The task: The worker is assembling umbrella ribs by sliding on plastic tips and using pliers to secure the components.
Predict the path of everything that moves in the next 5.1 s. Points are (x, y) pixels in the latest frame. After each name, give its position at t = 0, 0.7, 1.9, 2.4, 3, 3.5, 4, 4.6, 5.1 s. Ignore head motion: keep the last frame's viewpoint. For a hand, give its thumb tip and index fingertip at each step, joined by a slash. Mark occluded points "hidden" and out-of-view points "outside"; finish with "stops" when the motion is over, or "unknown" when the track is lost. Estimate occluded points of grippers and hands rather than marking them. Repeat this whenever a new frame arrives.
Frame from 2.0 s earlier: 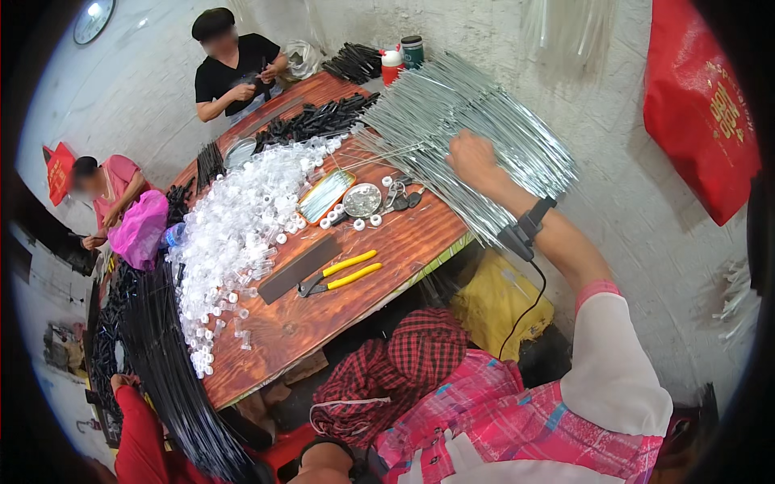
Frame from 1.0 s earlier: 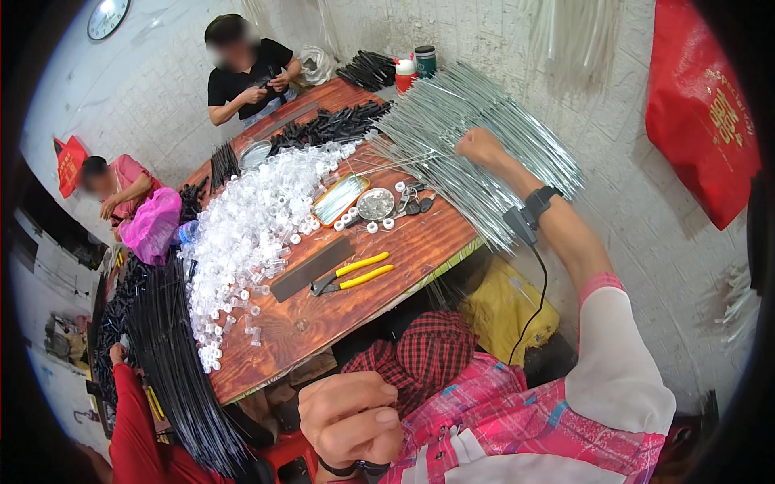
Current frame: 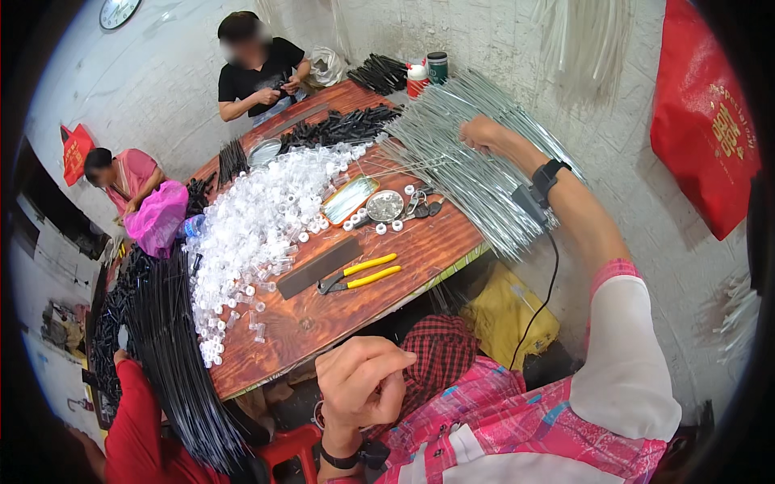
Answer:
bundle of silver umbrella ribs: (464, 143) (395, 120) (262, 308) (263, 309) (268, 312) (253, 332) (212, 344) (241, 362) (230, 337)
left hand: (392, 364)/(407, 355) (392, 350)/(405, 342) (275, 311)/(284, 300) (273, 309)/(284, 308) (277, 308)/(285, 307) (254, 316)/(260, 303) (218, 346)/(228, 335) (229, 351)/(253, 352) (233, 329)/(239, 319)
right hand: (457, 124)/(464, 138) (388, 93)/(374, 101) (306, 318)/(305, 323) (304, 310)/(309, 311) (306, 306)/(312, 308) (354, 228)/(355, 238) (407, 224)/(403, 232) (379, 302)/(375, 307) (346, 305)/(345, 310)

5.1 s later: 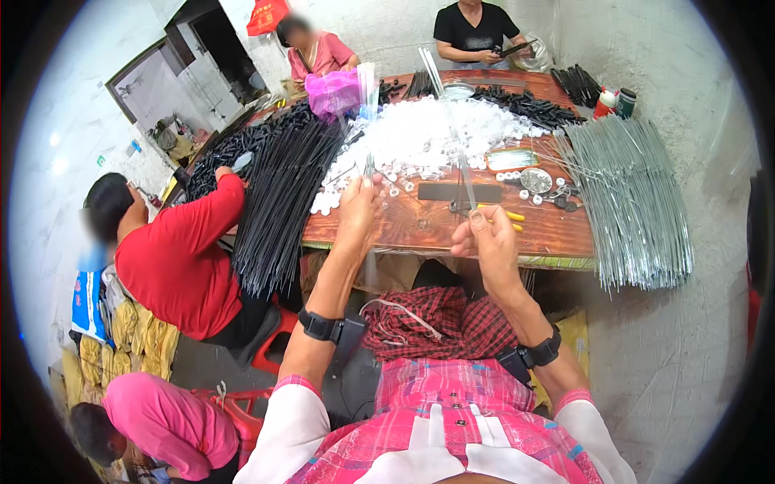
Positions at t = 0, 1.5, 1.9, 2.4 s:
bundle of silver umbrella ribs: (369, 181) (445, 221) (463, 248) (462, 269)
left hand: (372, 182)/(381, 180) (449, 208)/(455, 208) (466, 240)/(478, 227) (465, 259)/(472, 260)
right hand: (477, 213)/(472, 218) (463, 224)/(456, 228) (480, 262)/(468, 275) (466, 282)/(457, 288)

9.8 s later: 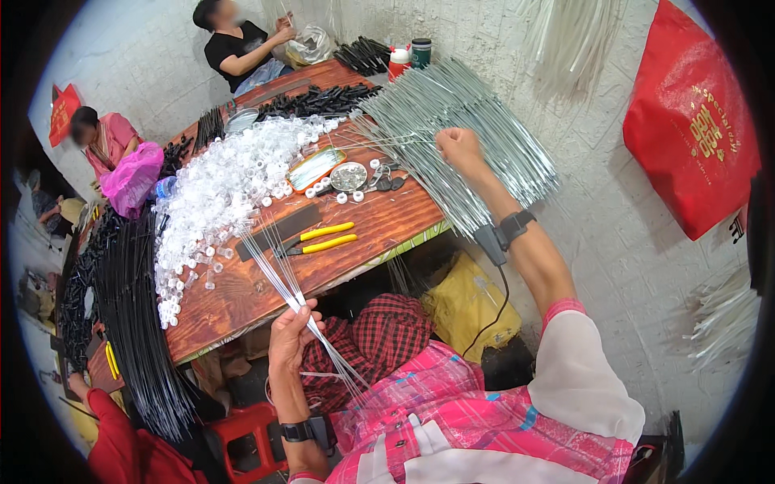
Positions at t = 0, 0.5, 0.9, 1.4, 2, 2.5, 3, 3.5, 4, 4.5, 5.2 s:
bundle of silver umbrella ribs: (300, 306) (295, 309) (291, 301) (309, 310) (315, 314) (317, 319) (316, 319) (313, 310) (317, 307) (307, 307) (278, 270)
single silver umbrella rib: (424, 137) (400, 112) (398, 253) (324, 311) (326, 318) hidden hidden hidden hidden hidden hidden
left hand: (306, 308)/(312, 303) (302, 310)/(309, 305) (292, 302)/(302, 295) (310, 306)/(318, 300) (314, 309)/(324, 304) (313, 310)/(321, 304) (313, 311)/(321, 306) (313, 307)/(321, 299) (307, 297)/(326, 294) (297, 321)/(276, 288) (283, 245)/(287, 231)
right hand: (438, 135)/(439, 144) (439, 158)/(430, 165) (432, 281)/(430, 287) (341, 329)/(344, 330) (333, 332)/(340, 332) (333, 328)/(338, 331) (334, 328)/(339, 332) (326, 323)/(322, 332) (321, 316)/(315, 327) (310, 315)/(311, 329) (277, 274)/(272, 283)

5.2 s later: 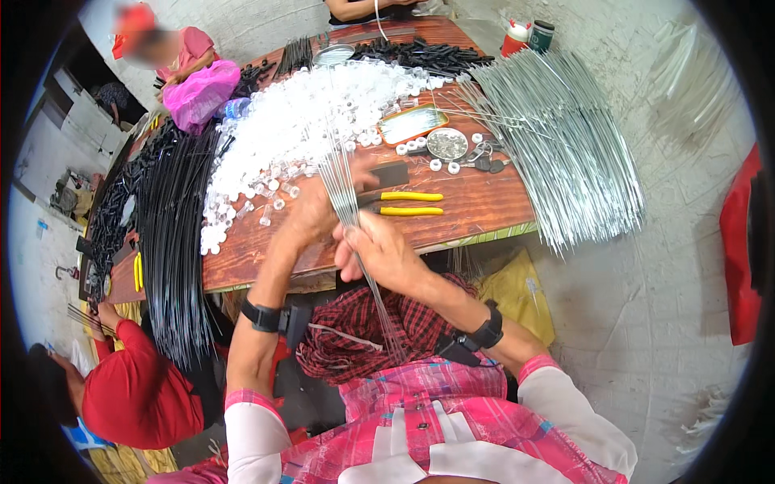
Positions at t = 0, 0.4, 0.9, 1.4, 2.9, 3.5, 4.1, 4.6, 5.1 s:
bundle of silver umbrella ribs: (351, 224) (343, 228) (344, 228) (349, 229) (349, 238) (359, 237) (364, 241) (366, 234) (366, 230)
yellow-handled pliers: (400, 203) (400, 203) (406, 198) (451, 184) stops
left hand: (362, 196)/(369, 182) (359, 204)/(370, 194) (358, 209)/(370, 197) (362, 208)/(375, 192) (356, 227)/(370, 211) (342, 268)/(370, 224) (375, 270)/(370, 210) (380, 261)/(356, 199) (353, 236)/(346, 197)
right hand: (350, 228)/(340, 236) (367, 264)/(362, 263) (427, 214)/(427, 201) (364, 266)/(369, 249) (368, 277)/(363, 274) (371, 275)/(365, 272) (380, 274)/(371, 270) (410, 290)/(414, 288) (351, 153)/(332, 149)

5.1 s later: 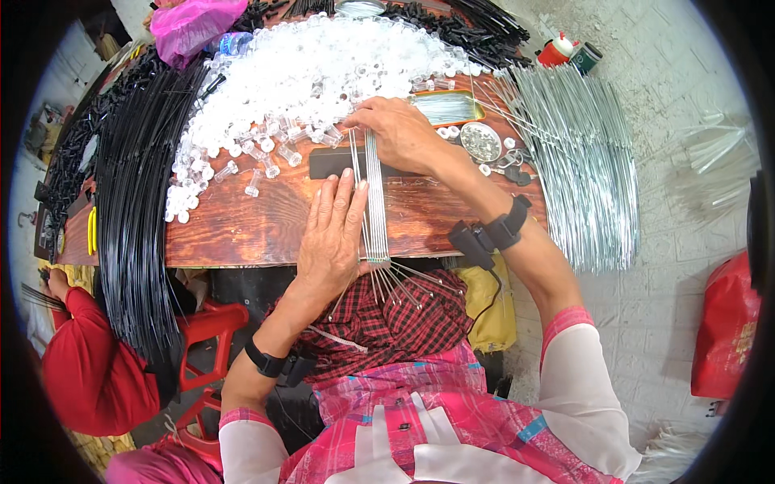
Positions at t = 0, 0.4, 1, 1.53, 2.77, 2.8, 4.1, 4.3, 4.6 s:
left hand: (357, 227)/(361, 183) (359, 231)/(360, 183) (356, 227)/(358, 184) (369, 257)/(361, 185) (363, 235)/(365, 188) (365, 238)/(363, 189) (398, 295)/(400, 200) (382, 264)/(398, 237) (383, 270)/(394, 243)
right hand: (372, 128)/(349, 117) (373, 125)/(357, 122) (379, 125)/(366, 123) (379, 132)/(365, 127) (393, 143)/(382, 130) (393, 148)/(385, 134) (372, 261)/(371, 251) stops

